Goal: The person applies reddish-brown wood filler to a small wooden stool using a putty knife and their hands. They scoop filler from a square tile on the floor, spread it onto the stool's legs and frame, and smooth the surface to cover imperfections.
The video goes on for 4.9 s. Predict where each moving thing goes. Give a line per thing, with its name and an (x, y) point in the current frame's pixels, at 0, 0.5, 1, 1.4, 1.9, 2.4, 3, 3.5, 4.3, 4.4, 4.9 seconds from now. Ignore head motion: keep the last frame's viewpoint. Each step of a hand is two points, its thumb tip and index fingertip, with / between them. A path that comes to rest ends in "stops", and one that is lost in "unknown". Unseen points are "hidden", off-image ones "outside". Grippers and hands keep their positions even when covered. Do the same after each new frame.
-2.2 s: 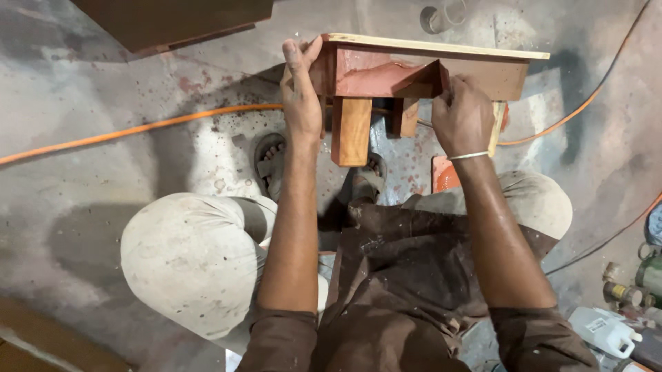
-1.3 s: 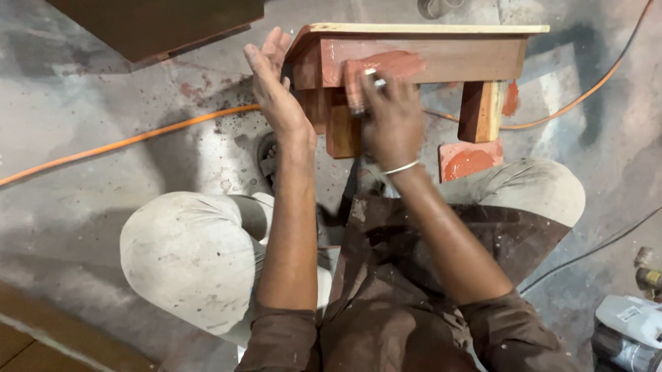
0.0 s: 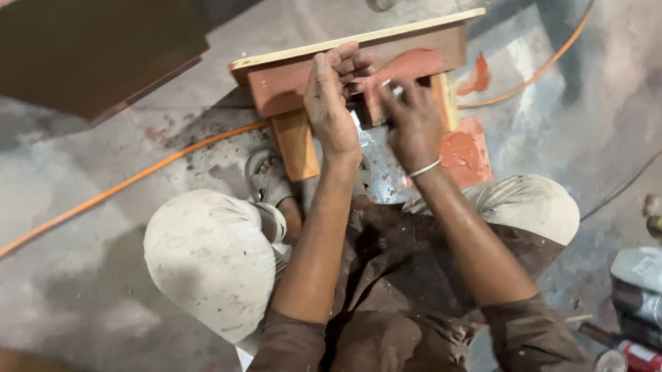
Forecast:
small wooden stool: (357, 79) (376, 72) (349, 92) (334, 91) (328, 92) (327, 95) (333, 95) (334, 82) stops
flat metal putty knife: (381, 98) (415, 83) (453, 66) (458, 60) (450, 78) (443, 92) (442, 85) (449, 68) (461, 85) (462, 71) (450, 100)
left hand: (310, 65)/(348, 49) (330, 59)/(370, 43) (416, 111)/(423, 108) (427, 127)/(419, 110) (433, 135)/(421, 112) (422, 125)/(416, 112) (426, 127)/(422, 118) (428, 144)/(422, 109) stops
right hand: (406, 112)/(388, 87) (396, 96)/(396, 80) (475, 82)/(462, 54) (481, 85)/(471, 66) (474, 94)/(461, 76) (461, 96)/(448, 75) (459, 93)/(451, 74) (465, 94)/(458, 69) (476, 100)/(463, 77) (475, 87)/(464, 64) (462, 102)/(451, 79)

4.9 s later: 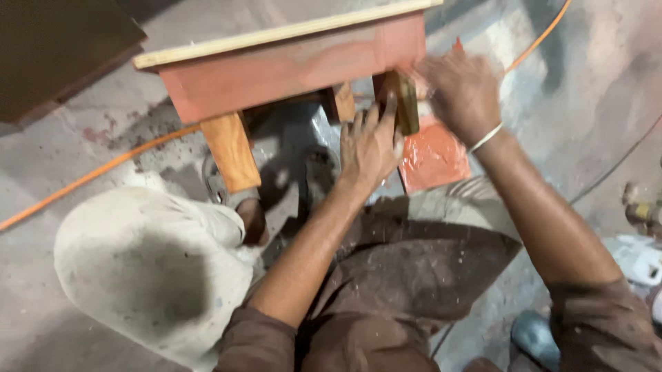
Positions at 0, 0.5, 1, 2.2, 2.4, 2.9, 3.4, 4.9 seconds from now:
small wooden stool: (296, 68) (296, 69) (291, 59) (292, 58) (288, 58) (287, 57) (285, 60) (278, 58)
flat metal putty knife: (416, 79) (412, 79) (407, 86) (397, 80) (392, 114) (406, 83) (402, 93) (400, 96)
left hand: (397, 132)/(388, 92) (392, 126)/(388, 96) (372, 111)/(362, 101) (373, 122)/(375, 119) (368, 116)/(371, 118) (374, 117)/(377, 105) (364, 109)/(372, 106) (349, 95)/(370, 101)
right hand: (429, 81)/(415, 56) (431, 77)/(417, 58) (421, 108)/(413, 77) (410, 84)/(402, 61) (409, 120)/(397, 102) (420, 109)/(413, 81) (408, 100)/(400, 88) (409, 111)/(403, 94)

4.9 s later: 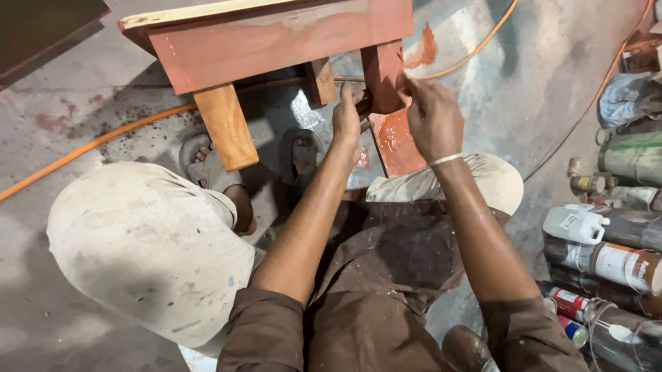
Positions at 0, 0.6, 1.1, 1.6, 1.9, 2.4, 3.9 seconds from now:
small wooden stool: (283, 44) (286, 43) (288, 44) (281, 43) (287, 45) (281, 42) (332, 44)
flat metal putty knife: (404, 87) (408, 69) (401, 70) (408, 86) (393, 81) (404, 68) (414, 118)
left hand: (347, 86)/(366, 93) (348, 84)/(367, 95) (351, 87)/(365, 96) (344, 85)/(359, 95) (346, 90)/(363, 100) (347, 85)/(365, 92) (400, 125)/(404, 125)
right hand: (413, 102)/(408, 85) (421, 86)/(411, 58) (422, 88)/(413, 63) (416, 101)/(409, 75) (403, 96)/(395, 76) (416, 85)/(407, 56) (429, 133)/(454, 104)

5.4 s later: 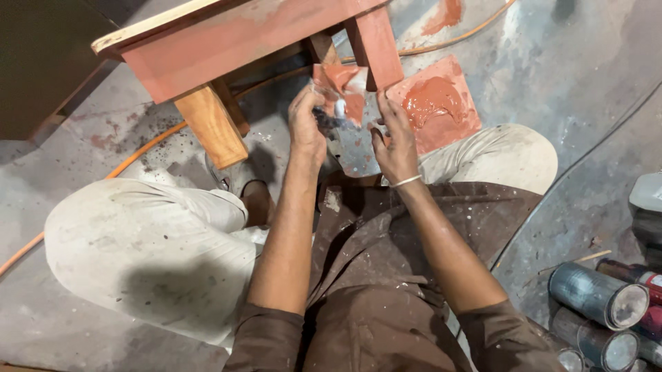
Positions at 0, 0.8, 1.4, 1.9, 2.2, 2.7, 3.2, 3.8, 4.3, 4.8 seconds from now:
small wooden stool: (257, 43) (257, 43) (257, 43) (257, 43) (257, 43) (257, 43) (257, 43) (205, 52) (186, 59) (194, 54)
flat metal putty knife: (339, 95) (325, 86) (483, 118) (438, 133) (434, 132) (449, 131) (489, 39) (177, 139) (189, 124) (202, 160)
left hand: (322, 97)/(325, 95) (313, 116)/(321, 102) (393, 121)/(400, 123) (410, 122)/(412, 124) (406, 121)/(408, 123) (374, 125)/(380, 127) (285, 145)/(293, 138) (173, 140)/(198, 111) (167, 145)/(194, 111) (177, 145)/(198, 111)
right hand: (379, 128)/(387, 89) (329, 114)/(322, 107) (483, 125)/(479, 121) (445, 132)/(444, 127) (438, 133)/(437, 130) (449, 142)/(448, 137) (477, 64)/(465, 37) (203, 140)/(173, 139) (221, 131)/(184, 120) (221, 162)/(187, 149)

